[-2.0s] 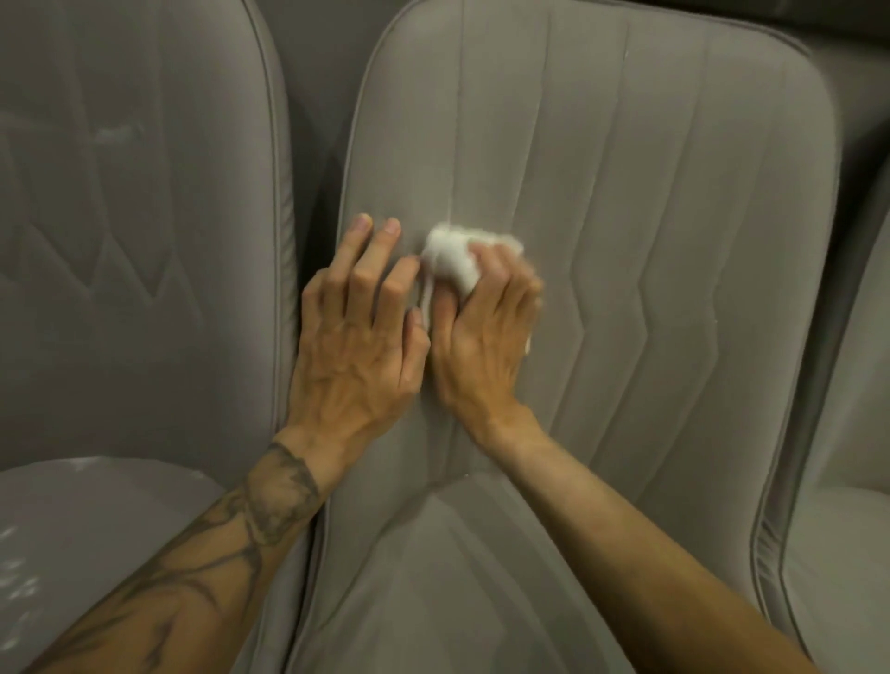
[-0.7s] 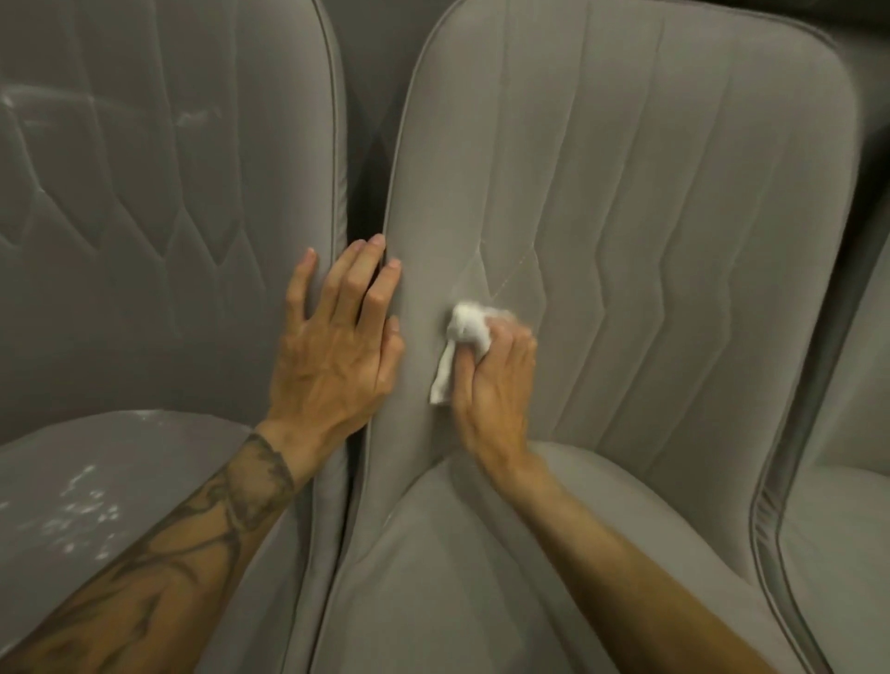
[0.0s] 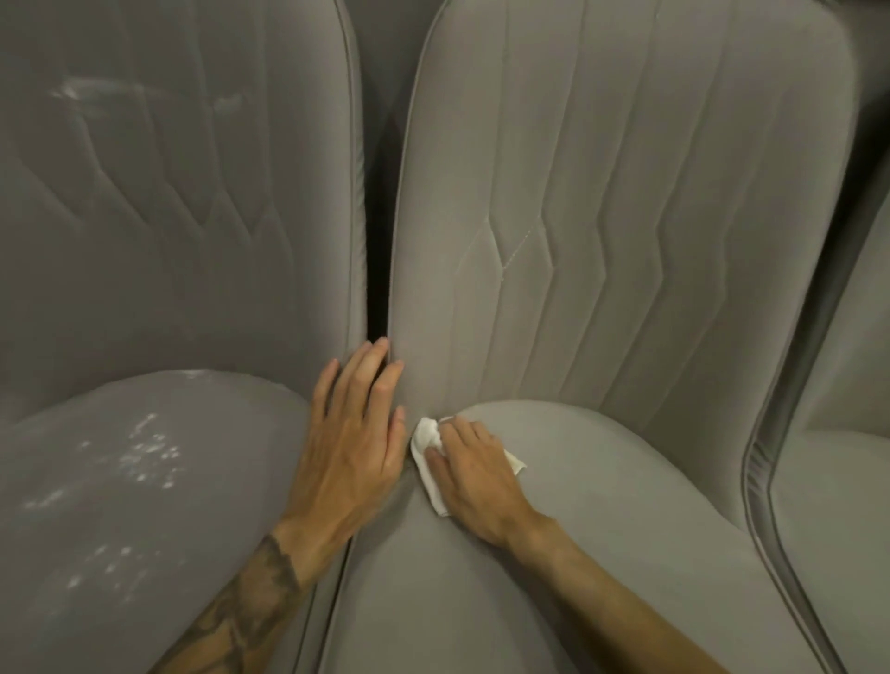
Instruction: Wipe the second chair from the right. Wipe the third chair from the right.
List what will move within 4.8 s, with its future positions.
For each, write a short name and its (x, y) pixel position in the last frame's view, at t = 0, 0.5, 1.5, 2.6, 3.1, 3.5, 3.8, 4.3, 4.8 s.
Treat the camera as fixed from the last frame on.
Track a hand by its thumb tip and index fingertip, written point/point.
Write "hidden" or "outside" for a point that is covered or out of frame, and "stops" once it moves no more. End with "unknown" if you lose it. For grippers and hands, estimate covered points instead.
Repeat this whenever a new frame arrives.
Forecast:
white cleaning wipe: (437, 453) (246, 577) (188, 486) (227, 440) (164, 451) (155, 439) (239, 410) (129, 420) (48, 447)
left hand: (392, 406)/(392, 362) outside/(90, 620) outside outside outside outside outside stops
right hand: (430, 449)/(436, 440) (252, 559)/(271, 556) (185, 484)/(212, 463) (218, 441)/(252, 429) (156, 452)/(189, 435) (151, 440)/(181, 429) (239, 408)/(268, 405) (136, 427)/(154, 422) (51, 447)/(82, 430)

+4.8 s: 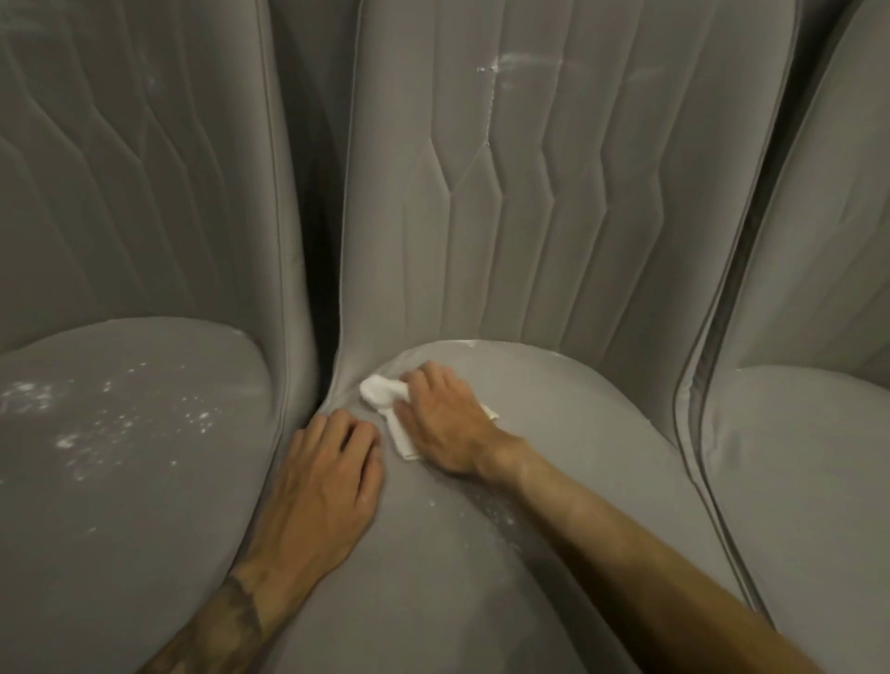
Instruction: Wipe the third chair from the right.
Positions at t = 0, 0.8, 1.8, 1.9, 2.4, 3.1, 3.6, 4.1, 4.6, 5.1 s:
white cleaning wipe: (395, 404) (423, 459) (582, 470) (520, 514) (455, 584) (457, 555) (362, 520) (401, 419) (371, 400) (330, 521)
left hand: (369, 448)/(365, 457) (361, 447)/(357, 463) (362, 450)/(355, 460) (362, 451)/(354, 463) (327, 518)/(326, 504) (291, 551)/(300, 538) (285, 555)/(298, 537) (289, 555)/(300, 540) (287, 555)/(300, 538) (268, 557)/(283, 554)
right hand: (406, 404)/(414, 390) (430, 463)/(433, 442) (594, 469)/(597, 446) (526, 525)/(530, 501) (465, 599)/(468, 559) (464, 572)/(468, 533) (375, 528)/(382, 496) (406, 419)/(419, 398) (368, 404)/(389, 386) (336, 525)/(340, 495)

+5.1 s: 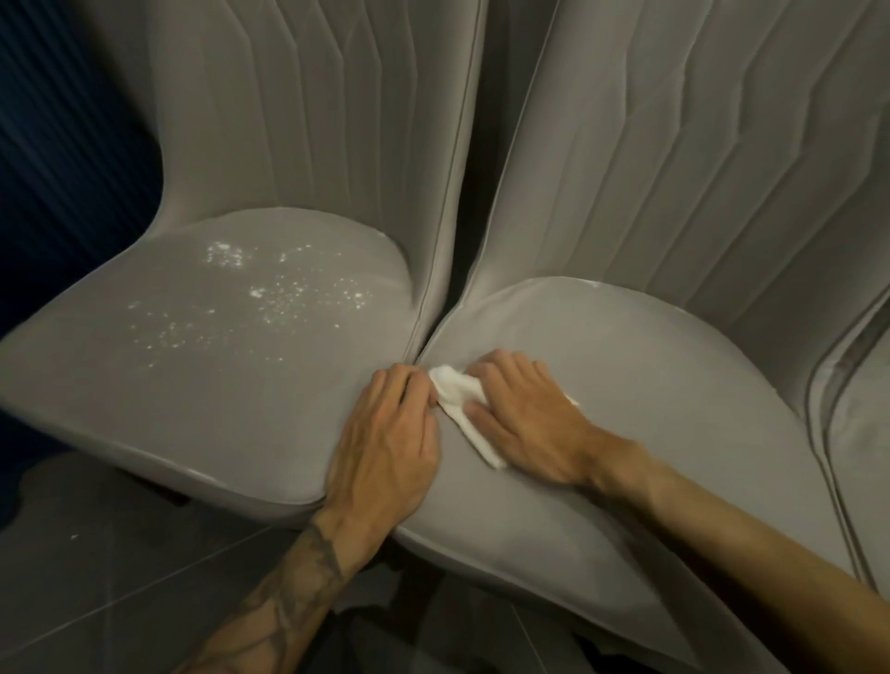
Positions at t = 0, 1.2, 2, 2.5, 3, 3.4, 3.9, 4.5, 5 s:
white cleaning wipe: (462, 399) (702, 337) (614, 290) (556, 285) (528, 289) (536, 282) (562, 281) (547, 277) (825, 43)
left hand: (416, 409)/(427, 412) (487, 332)/(476, 339) (489, 323)/(479, 329) (490, 324)/(480, 332) (483, 324)/(475, 332) (485, 326)/(477, 332) (487, 327)/(481, 316) (506, 297)/(494, 284) (609, 59)/(611, 2)
right hand: (470, 401)/(470, 382) (712, 348)/(725, 353) (626, 297)/(634, 299) (561, 290)/(568, 287) (527, 297)/(531, 290) (546, 287)/(552, 282) (568, 292)/(573, 285) (556, 284)/(556, 274) (832, 54)/(862, 17)

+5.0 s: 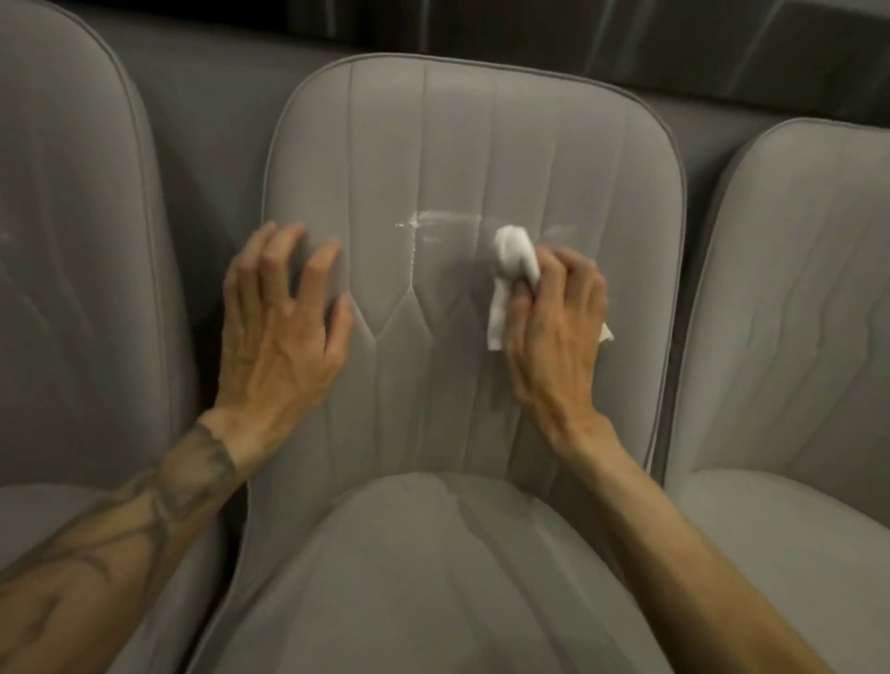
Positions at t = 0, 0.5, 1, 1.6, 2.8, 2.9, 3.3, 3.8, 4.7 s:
white cleaning wipe: (516, 274) (541, 225) (565, 153) (503, 276) (510, 229) (472, 318) (475, 359) (464, 354) (442, 209)
left hand: (333, 296)/(318, 248) (345, 239)/(330, 180) (341, 241)/(327, 182) (340, 242)/(325, 185) (327, 312)/(318, 254) (324, 339)/(315, 284) stops
right hand: (524, 285)/(535, 253) (544, 240)/(561, 207) (564, 166)/(588, 150) (502, 286)/(519, 267) (507, 239)/(529, 221) (473, 330)/(488, 306) (471, 369)/(491, 346) (465, 363)/(480, 336) (443, 224)/(462, 199)

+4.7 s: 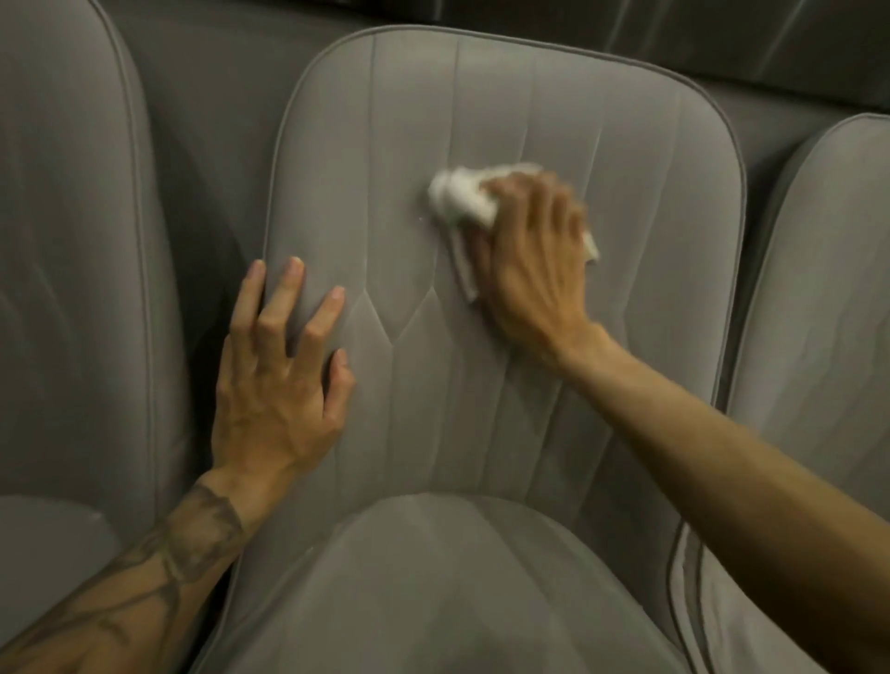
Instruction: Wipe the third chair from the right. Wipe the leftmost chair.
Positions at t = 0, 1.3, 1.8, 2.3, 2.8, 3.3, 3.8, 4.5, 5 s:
white cleaning wipe: (470, 203) (437, 100) (416, 230) (373, 374) (401, 353) (411, 383) (329, 361) outside outside
left hand: (332, 346)/(325, 285) (329, 346)/(326, 288) (320, 349)/(322, 305) (314, 338)/(311, 295) (315, 340)/(311, 297) (313, 340)/(311, 296) (276, 416)/(274, 353) outside outside
right hand: (470, 220)/(492, 192) (441, 112)/(473, 101) (414, 244)/(436, 227) (368, 382)/(382, 362) (401, 362)/(419, 340) (412, 397)/(423, 376) (334, 371)/(346, 350) outside outside

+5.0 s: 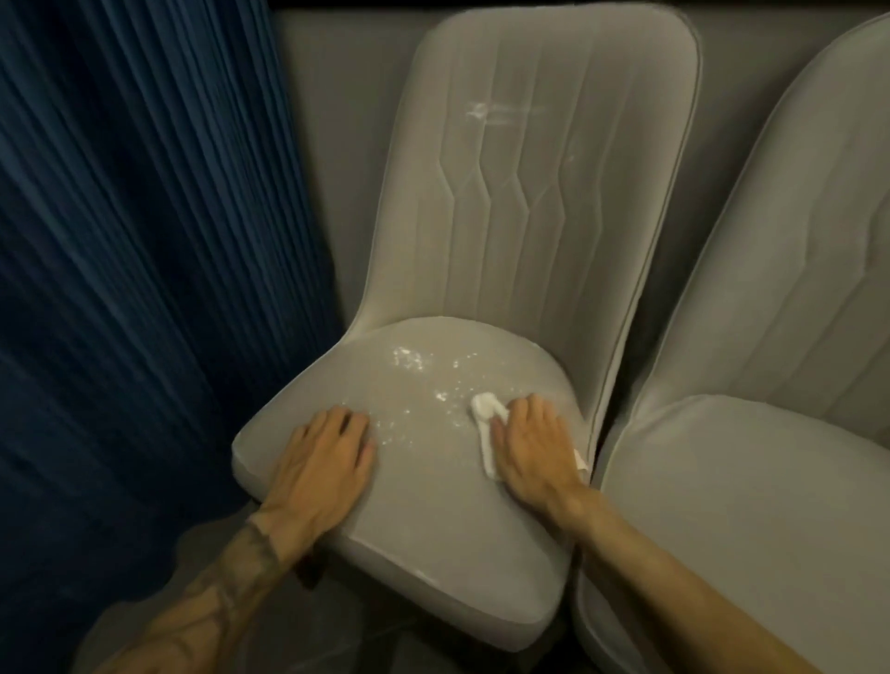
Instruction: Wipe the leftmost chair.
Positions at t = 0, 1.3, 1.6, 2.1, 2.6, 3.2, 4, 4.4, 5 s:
white cleaning wipe: (492, 421) (479, 361) (439, 342) (436, 356) (453, 373) (515, 371) (520, 345) (515, 344) (382, 342)
left hand: (369, 440)/(369, 437) (376, 329)/(366, 347) (377, 332)/(365, 346) (377, 334)/(365, 345) (373, 334)/(365, 345) (373, 333)/(364, 344) (368, 334)/(360, 346) (353, 339)/(359, 356) (347, 345)/(352, 357)
right hand: (500, 419)/(510, 424) (485, 356)/(499, 365) (442, 343)/(456, 348) (438, 353)/(453, 359) (456, 371)/(475, 376) (517, 371)/(539, 380) (524, 347)/(542, 354) (520, 345)/(540, 348) (382, 342)/(398, 344)

